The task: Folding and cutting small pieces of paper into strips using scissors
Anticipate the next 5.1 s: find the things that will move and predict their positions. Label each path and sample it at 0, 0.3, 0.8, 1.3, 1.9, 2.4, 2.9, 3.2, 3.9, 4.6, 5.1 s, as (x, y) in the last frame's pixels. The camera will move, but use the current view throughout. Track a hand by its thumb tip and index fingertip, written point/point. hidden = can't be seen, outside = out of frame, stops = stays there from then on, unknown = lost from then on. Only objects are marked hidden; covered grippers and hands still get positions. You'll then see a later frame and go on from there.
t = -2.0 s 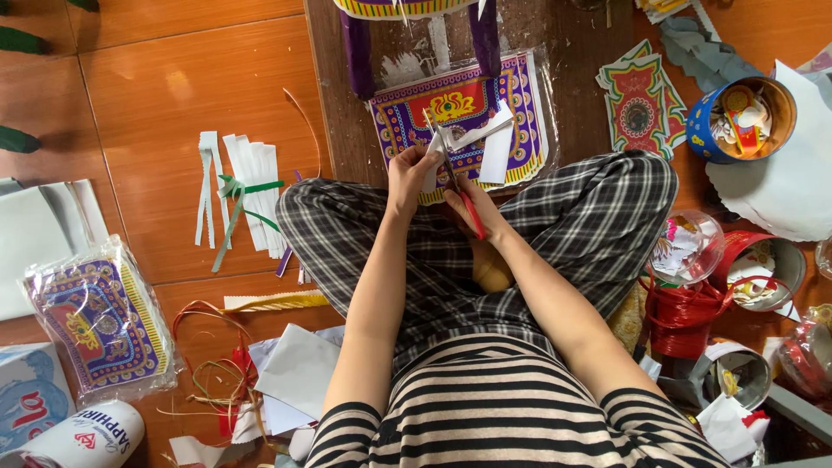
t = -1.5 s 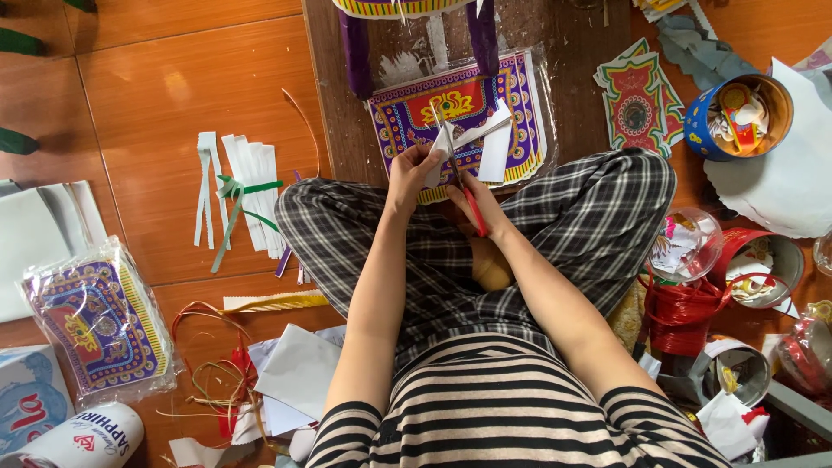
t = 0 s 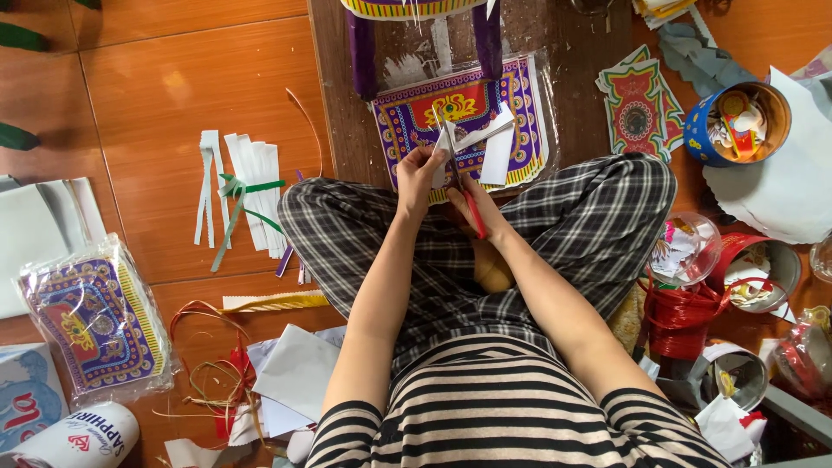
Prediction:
red-handled scissors: (460, 185) (461, 184) (462, 182) (458, 183) (460, 185) (461, 183) (478, 165) (483, 144) (487, 145) (495, 141) (481, 148)
folded white paper with cut fringe: (443, 149) (443, 149) (443, 148) (443, 148) (444, 149) (445, 148) (444, 146) (451, 156) (450, 155) (458, 156) (423, 132)
left hand: (444, 151)/(440, 157) (445, 153)/(441, 156) (447, 153)/(442, 155) (443, 153)/(441, 156) (446, 153)/(443, 158) (448, 156)/(443, 158) (444, 152)/(440, 148) (455, 166)/(450, 155) (448, 161)/(444, 155) (452, 174)/(445, 169) (427, 153)/(423, 153)
right hand: (443, 191)/(446, 178) (442, 190)/(446, 191) (446, 188)/(451, 187) (436, 190)/(446, 189) (440, 193)/(448, 191) (444, 188)/(447, 192) (454, 178)/(461, 170) (454, 162)/(465, 143) (460, 163)/(472, 141) (466, 158)/(479, 132) (457, 162)/(472, 140)

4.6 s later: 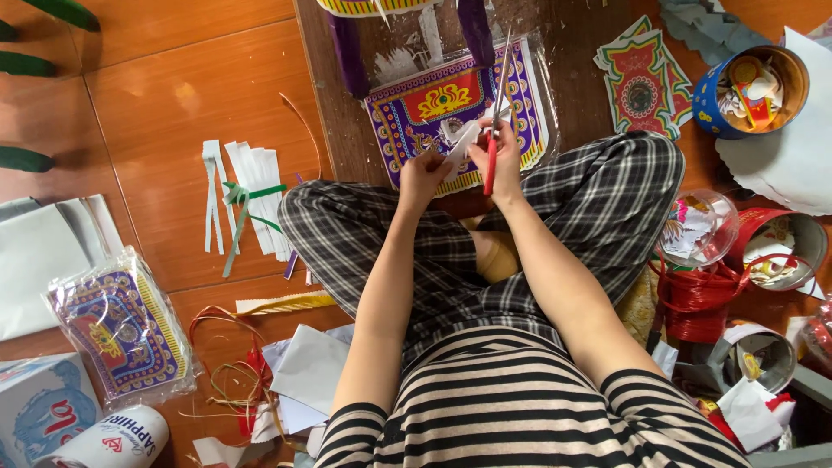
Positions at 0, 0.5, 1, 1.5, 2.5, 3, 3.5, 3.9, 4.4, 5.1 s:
red-handled scissors: (494, 130) (481, 138) (449, 176) stops
folded white paper with cut fringe: (459, 148) (421, 126) (414, 119) (417, 118) (424, 116) stops
left hand: (455, 167)/(448, 161) (427, 147)/(423, 147) (423, 141)/(412, 135) (426, 140)/(410, 133) (429, 139)/(425, 144) stops
right hand: (466, 149)/(477, 122) (457, 155)/(470, 131) (434, 189)/(441, 183) (431, 187)/(443, 189) (429, 185)/(442, 188) (433, 183)/(443, 183) (436, 180)/(443, 181) (431, 183)/(442, 184) (429, 186)/(437, 188) (430, 185)/(435, 183)

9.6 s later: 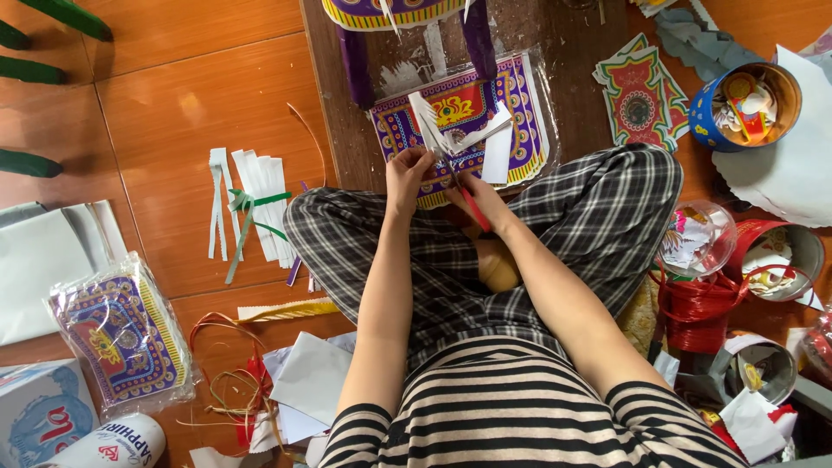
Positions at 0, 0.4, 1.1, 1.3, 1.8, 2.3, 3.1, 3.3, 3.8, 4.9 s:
red-handled scissors: (459, 183) (455, 183) (456, 182) (458, 183) (465, 161) (475, 143) stops
folded white paper with cut fringe: (426, 124) (423, 127) (426, 126) (431, 124) (421, 123) (445, 131) (432, 150) (424, 148) (429, 151) (434, 166)
left hand: (433, 153)/(431, 155) (435, 155)/(436, 157) (434, 153)/(432, 156) (434, 154)/(432, 155) (430, 150)/(430, 152) (442, 161)/(442, 157) (440, 155)/(435, 163) (419, 143)/(419, 141) (420, 144)/(427, 149) (436, 150)/(436, 153)
right hand: (440, 193)/(449, 191) (431, 188)/(443, 188) (433, 190)/(441, 190) (435, 190)/(446, 192) (442, 173)/(449, 163) (448, 165)/(460, 138) (449, 164)/(456, 136) (450, 163)/(456, 134) (449, 166)/(459, 139) (453, 161)/(463, 140)

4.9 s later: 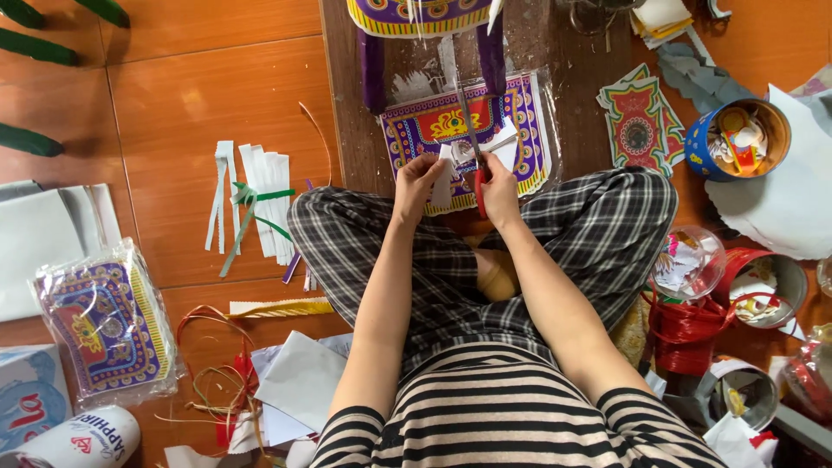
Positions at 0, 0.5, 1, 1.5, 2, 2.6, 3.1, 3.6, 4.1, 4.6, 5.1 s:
red-handled scissors: (477, 159) (474, 157) (471, 176) (449, 189) (453, 188) (460, 190) (461, 189) (455, 189) (456, 187) (460, 190) (466, 193)
folded white paper with cut fringe: (442, 177) (443, 174) (407, 150) (425, 152) (432, 151) (434, 150) (441, 150) (456, 155) (455, 152) (456, 160) (444, 150)
left hand: (445, 161)/(445, 164) (444, 163)/(441, 163) (405, 151)/(394, 156) (426, 154)/(415, 162) (431, 154)/(423, 163) (432, 153)/(427, 161) (423, 148)/(421, 150) (432, 155)/(431, 157) (434, 156)/(433, 161) (432, 156)/(431, 161) (419, 151)/(421, 153)
right hand: (460, 173)/(471, 153) (469, 174)/(476, 145) (455, 189)/(457, 181) (438, 198)/(444, 193) (448, 204)/(447, 195) (456, 207)/(451, 192) (457, 204)/(454, 187) (452, 199)/(449, 189) (443, 200)/(447, 192) (456, 206)/(454, 196) (468, 209)/(467, 199)

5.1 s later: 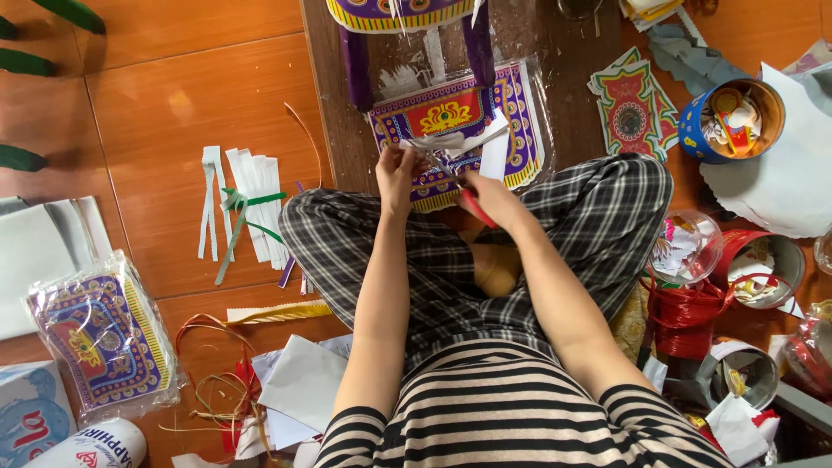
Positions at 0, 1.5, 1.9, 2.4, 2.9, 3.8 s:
red-handled scissors: (459, 186) (532, 139) stops
folded white paper with cut fringe: (435, 143) (443, 170) (457, 174) (459, 176) (453, 187) (450, 146)
left hand: (410, 146)/(412, 147) (450, 165)/(444, 150) (457, 185)/(459, 167) (459, 178)/(458, 165) (455, 179)/(453, 171) (459, 173)/(448, 179)
right hand: (462, 202)/(461, 192) (452, 190)/(449, 158) (448, 177)/(458, 167) (462, 171)/(461, 164) (467, 167)/(461, 160) (458, 173)/(462, 166)

